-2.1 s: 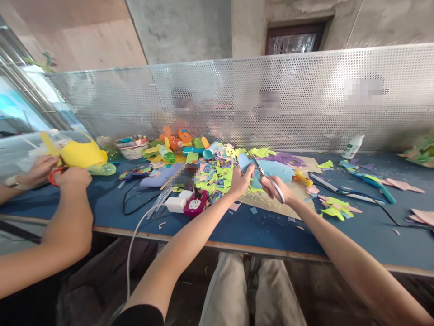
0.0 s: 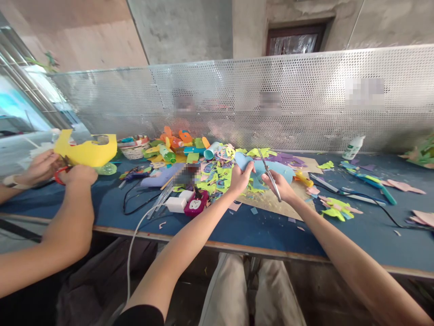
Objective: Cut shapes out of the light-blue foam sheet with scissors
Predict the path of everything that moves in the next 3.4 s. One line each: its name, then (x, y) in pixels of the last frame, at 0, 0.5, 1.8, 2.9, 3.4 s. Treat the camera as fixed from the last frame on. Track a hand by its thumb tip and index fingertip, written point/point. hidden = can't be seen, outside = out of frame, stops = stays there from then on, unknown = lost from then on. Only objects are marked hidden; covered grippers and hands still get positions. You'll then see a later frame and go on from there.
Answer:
white-handled scissors: (269, 173) (265, 179) (266, 178) (277, 169) (280, 166)
light-blue foam sheet: (245, 162) (247, 164) (248, 164) (259, 167) (263, 164)
left hand: (253, 162)/(254, 173) (255, 166)/(255, 179) (256, 168)/(256, 180) (264, 174)/(261, 181) (264, 173)/(262, 179)
right hand: (262, 177)/(269, 182) (261, 182)/(263, 190) (264, 182)/(269, 191) (267, 173)/(268, 172) (269, 171)/(272, 171)

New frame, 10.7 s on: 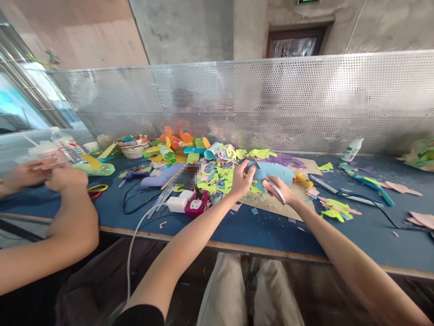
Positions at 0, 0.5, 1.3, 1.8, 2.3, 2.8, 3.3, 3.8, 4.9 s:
white-handled scissors: (267, 179) (268, 179) (274, 172) (271, 176) (268, 180) (267, 179) (267, 180) (267, 180) (278, 166)
right hand: (261, 183)/(269, 189) (263, 183)/(269, 189) (268, 174)/(271, 182) unknown

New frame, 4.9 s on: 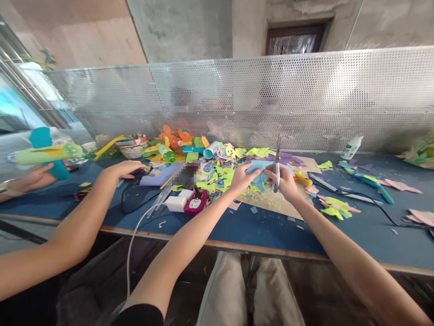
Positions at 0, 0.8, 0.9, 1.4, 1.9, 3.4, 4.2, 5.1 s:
white-handled scissors: (277, 165) (281, 163) (279, 165) (264, 179) (264, 179) (266, 179) (266, 178) (280, 167)
light-blue foam sheet: (258, 167) (260, 169) (258, 169) (246, 166) (248, 168) (246, 166) (246, 167) (257, 167)
left hand: (262, 170)/(258, 173) (267, 176)/(263, 183) (264, 173)/(261, 183) (253, 165)/(253, 177) (255, 166)/(254, 178) (254, 169)/(248, 178) (255, 168)/(254, 177) (262, 174)/(260, 179)
right hand: (267, 171)/(268, 173) (268, 169)/(271, 169) (267, 169)/(269, 170) (257, 181)/(260, 187) (260, 180)/(263, 188) (264, 182)/(267, 190) (264, 182)/(268, 192) (267, 171)/(271, 174)

